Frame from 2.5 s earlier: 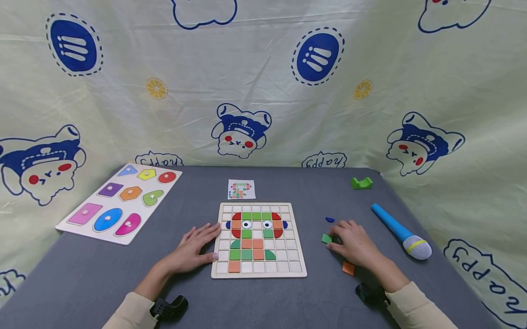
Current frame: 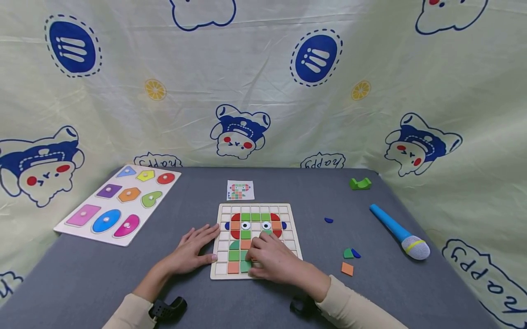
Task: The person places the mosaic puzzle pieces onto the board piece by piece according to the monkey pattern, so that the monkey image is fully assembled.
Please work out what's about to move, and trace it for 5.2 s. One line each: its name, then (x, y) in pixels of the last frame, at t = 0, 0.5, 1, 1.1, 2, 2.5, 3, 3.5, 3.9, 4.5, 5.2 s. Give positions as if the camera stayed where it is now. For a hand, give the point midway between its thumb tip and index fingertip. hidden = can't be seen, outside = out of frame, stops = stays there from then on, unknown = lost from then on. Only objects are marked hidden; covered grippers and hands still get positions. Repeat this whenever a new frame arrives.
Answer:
orange square tile: (348, 269) (348, 269) (348, 269) (348, 269) (348, 269) (347, 268) (340, 265) (299, 259) (268, 265) (258, 266) (258, 266)
right hand: (257, 265) (260, 264) (292, 257) (301, 256) (353, 268) (356, 268) (350, 266) (310, 259) (280, 263) (271, 265) (271, 265)

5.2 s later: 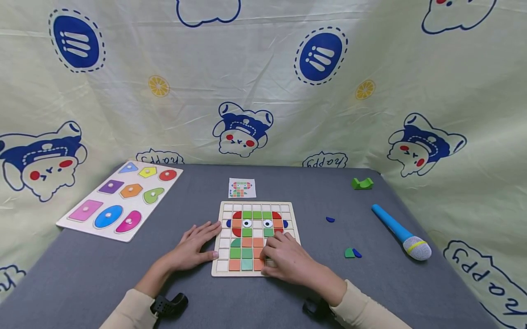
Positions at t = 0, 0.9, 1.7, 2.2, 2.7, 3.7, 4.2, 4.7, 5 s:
green quarter-circle tile: (349, 253) (349, 253) (350, 252) (350, 252) (350, 251) (308, 251) (261, 259) (233, 263) (225, 264)
blue semicircle tile: (357, 253) (357, 253) (357, 250) (357, 248) (354, 242) stops
right hand: (272, 263) (312, 257) (355, 263) (362, 261) (359, 253) (319, 252) (273, 258) (246, 262) (239, 263)

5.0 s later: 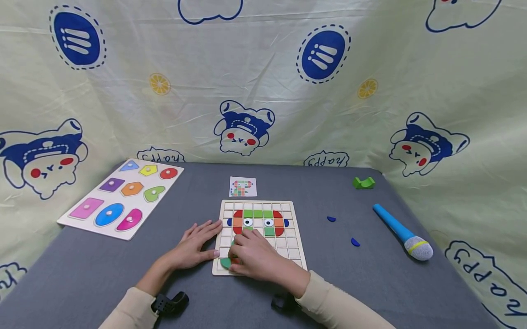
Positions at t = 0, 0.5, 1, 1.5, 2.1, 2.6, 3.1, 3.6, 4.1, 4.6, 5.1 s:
blue semicircle tile: (355, 242) (355, 242) (355, 242) (355, 242) (355, 242) (355, 242) (353, 240) (350, 236) (350, 235) (347, 234) (312, 236)
right hand: (240, 262) (237, 261) (243, 258) (286, 244) (342, 248) (360, 252) (363, 246) (357, 236) (356, 234) (353, 234) (319, 236)

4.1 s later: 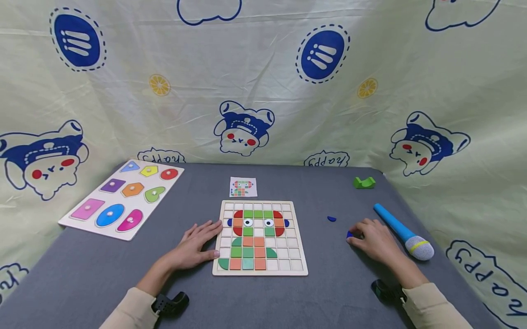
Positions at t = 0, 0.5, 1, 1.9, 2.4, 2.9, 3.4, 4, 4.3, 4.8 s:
blue semicircle tile: (350, 235) (347, 234) (312, 236) (239, 249) (228, 250) (227, 250) (226, 252) stops
right hand: (356, 234) (353, 234) (319, 236) (247, 250) (236, 249) (235, 250) (238, 253) (236, 254) (255, 244) (311, 230)

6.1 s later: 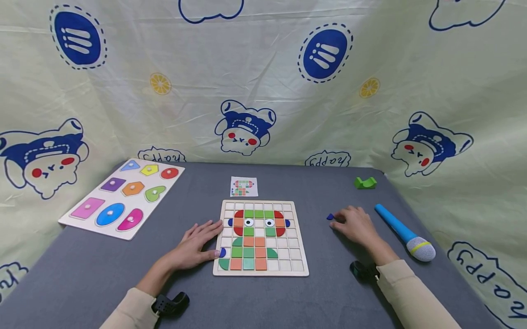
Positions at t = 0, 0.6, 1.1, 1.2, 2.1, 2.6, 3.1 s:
blue semicircle tile: (330, 218) (329, 215) (326, 216) (321, 217) (253, 237) (232, 239) (228, 238)
right hand: (341, 219) (336, 214) (333, 216) (329, 217) (261, 238) (240, 240) (236, 239)

